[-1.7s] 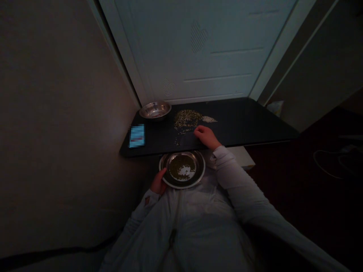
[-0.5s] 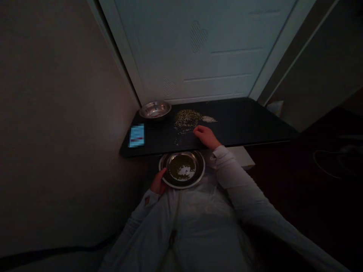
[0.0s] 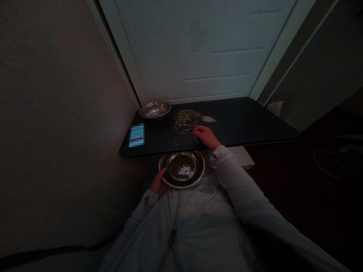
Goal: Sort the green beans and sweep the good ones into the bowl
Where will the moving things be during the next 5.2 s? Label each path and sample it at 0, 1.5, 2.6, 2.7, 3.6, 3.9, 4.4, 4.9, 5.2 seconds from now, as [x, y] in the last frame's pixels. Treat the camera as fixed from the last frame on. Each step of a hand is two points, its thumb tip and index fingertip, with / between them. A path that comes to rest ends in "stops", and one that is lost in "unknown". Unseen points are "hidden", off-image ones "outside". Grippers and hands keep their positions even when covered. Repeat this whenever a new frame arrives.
clear plastic scraper: [187, 135] [187, 136] [186, 140] [186, 137] [186, 136] [183, 137] [182, 142] [188, 133] [186, 134]
right hand: [194, 133]/[194, 136] [194, 132]/[194, 134] [193, 136]/[193, 139] [194, 134]/[194, 136] [194, 133]/[193, 135] [191, 135]/[190, 136] [188, 138]/[188, 139] [194, 130]/[193, 130] [193, 132]/[191, 130]

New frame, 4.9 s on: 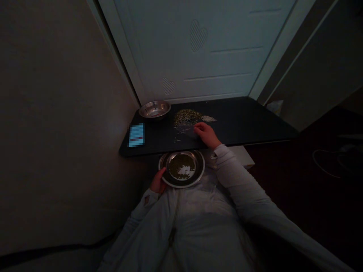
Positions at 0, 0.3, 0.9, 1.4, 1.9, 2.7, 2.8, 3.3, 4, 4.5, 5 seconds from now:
steel bowl with green beans: [181, 168] [181, 168] [181, 167] [181, 168] [181, 168] [179, 168] [180, 168] [180, 168] [180, 167] [183, 168] [193, 167]
clear plastic scraper: [188, 132] [186, 133] [183, 135] [174, 138] [198, 131] [210, 125] [211, 124] [198, 125] [196, 129] [195, 133] [195, 134]
right hand: [194, 129]/[193, 129] [193, 131]/[191, 129] [191, 132]/[189, 130] [182, 141]/[180, 139] [205, 132]/[204, 130] [216, 124]/[215, 122] [217, 122]/[216, 120] [205, 124]/[203, 123] [204, 127]/[203, 127] [204, 131]/[203, 131] [202, 133]/[201, 133]

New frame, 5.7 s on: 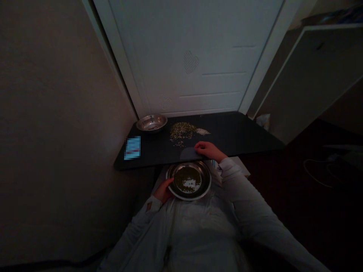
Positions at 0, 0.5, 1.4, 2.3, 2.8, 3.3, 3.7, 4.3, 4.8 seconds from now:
clear plastic scraper: [189, 153] [191, 144] [182, 142] [183, 149] [183, 148] [183, 150] [185, 147] stops
right hand: [196, 151]/[195, 151] [198, 144]/[197, 143] [190, 140]/[189, 139] [192, 145]/[191, 145] [192, 146]/[191, 146] [192, 148]/[191, 148] [194, 146]/[194, 146] [194, 147]/[194, 148] [194, 148]/[193, 149]

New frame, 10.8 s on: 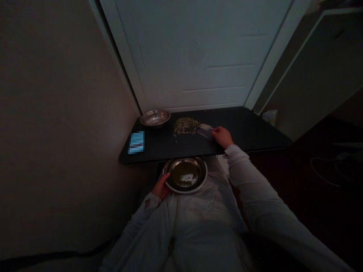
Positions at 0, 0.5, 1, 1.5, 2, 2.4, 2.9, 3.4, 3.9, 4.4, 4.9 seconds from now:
clear plastic scraper: [205, 131] [210, 126] [189, 130] [194, 130] [191, 132] [190, 132] [188, 135] [189, 135] [196, 137] [199, 139] [197, 141]
right hand: [213, 133]/[213, 133] [217, 126]/[216, 128] [196, 129]/[195, 129] [202, 129]/[200, 127] [199, 131]/[197, 130] [199, 132]/[197, 130] [197, 133]/[195, 132] [197, 134]/[194, 134] [205, 136]/[202, 135] [208, 138]/[205, 138] [206, 139]/[203, 139]

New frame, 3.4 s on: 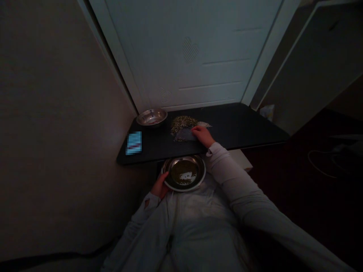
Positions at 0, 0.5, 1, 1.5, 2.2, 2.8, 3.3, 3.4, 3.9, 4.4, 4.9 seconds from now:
clear plastic scraper: [185, 134] [193, 135] [196, 137] [194, 139] [191, 142] [189, 148] [190, 140] [190, 140] [187, 141] [182, 146] [181, 147]
right hand: [193, 132]/[191, 133] [201, 134]/[199, 133] [205, 136]/[202, 136] [203, 137]/[200, 137] [199, 141]/[197, 139] [196, 145]/[194, 144] [199, 139]/[197, 137] [199, 139]/[196, 137] [196, 140]/[193, 138] [191, 144]/[188, 142] [191, 145]/[188, 144]

